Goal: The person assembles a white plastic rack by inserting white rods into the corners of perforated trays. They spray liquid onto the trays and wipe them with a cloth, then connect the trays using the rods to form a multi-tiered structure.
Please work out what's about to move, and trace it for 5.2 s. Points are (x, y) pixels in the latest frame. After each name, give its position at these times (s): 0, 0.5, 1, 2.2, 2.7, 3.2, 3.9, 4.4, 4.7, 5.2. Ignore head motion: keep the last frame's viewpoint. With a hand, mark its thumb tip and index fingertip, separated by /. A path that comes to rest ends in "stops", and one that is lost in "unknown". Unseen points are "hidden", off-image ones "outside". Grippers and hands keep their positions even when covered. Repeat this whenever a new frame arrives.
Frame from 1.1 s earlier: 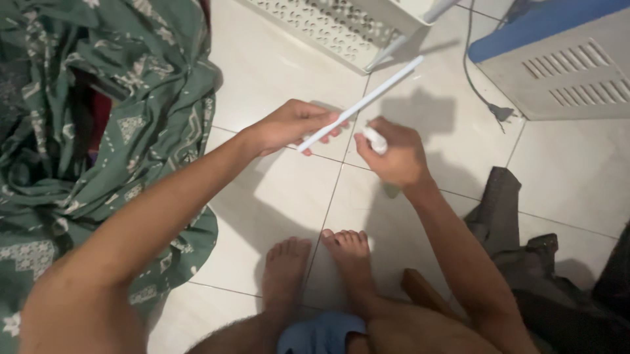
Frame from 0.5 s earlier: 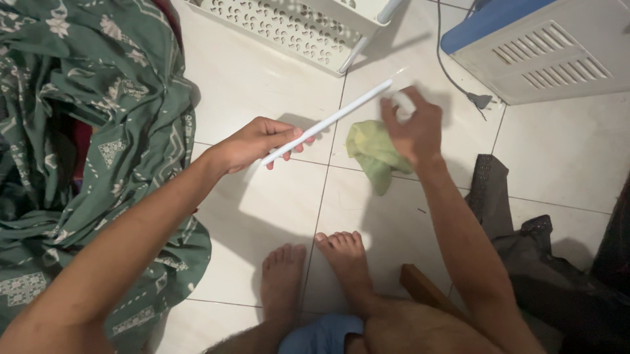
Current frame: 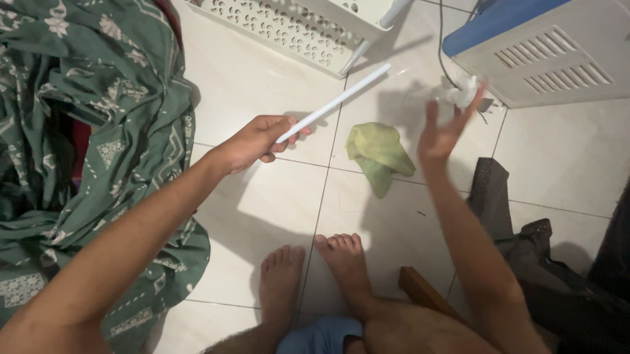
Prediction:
white plastic rod: (334, 102) (347, 101) (347, 107) (340, 104) (290, 44) (469, 88) (553, 29) (479, 28) (412, 63) (496, 89)
light green cloth: (379, 154) (367, 129) (403, 61) (327, 165) (342, 163) (362, 153) stops
white perforated plastic rack: (300, 25) (300, 25) (300, 25) (300, 25) (300, 25) (300, 25) outside outside stops
left hand: (293, 120)/(309, 135) (308, 128)/(325, 133) (300, 143)/(319, 148) (339, 123)/(342, 97) (290, 29)/(315, 35) (387, 87)/outside (287, 40)/outside (370, 79)/(380, 24) (437, 32)/outside (427, 42)/(434, 42)
right hand: (430, 104)/(471, 91) (359, 146)/(365, 121) (404, 57)/(416, 39) (323, 128)/(327, 103) (320, 165)/(324, 146) (397, 148)/(392, 132) (492, 66)/(493, 32) (413, 97)/(414, 61) (391, 125)/(388, 88) (496, 96)/(502, 69)

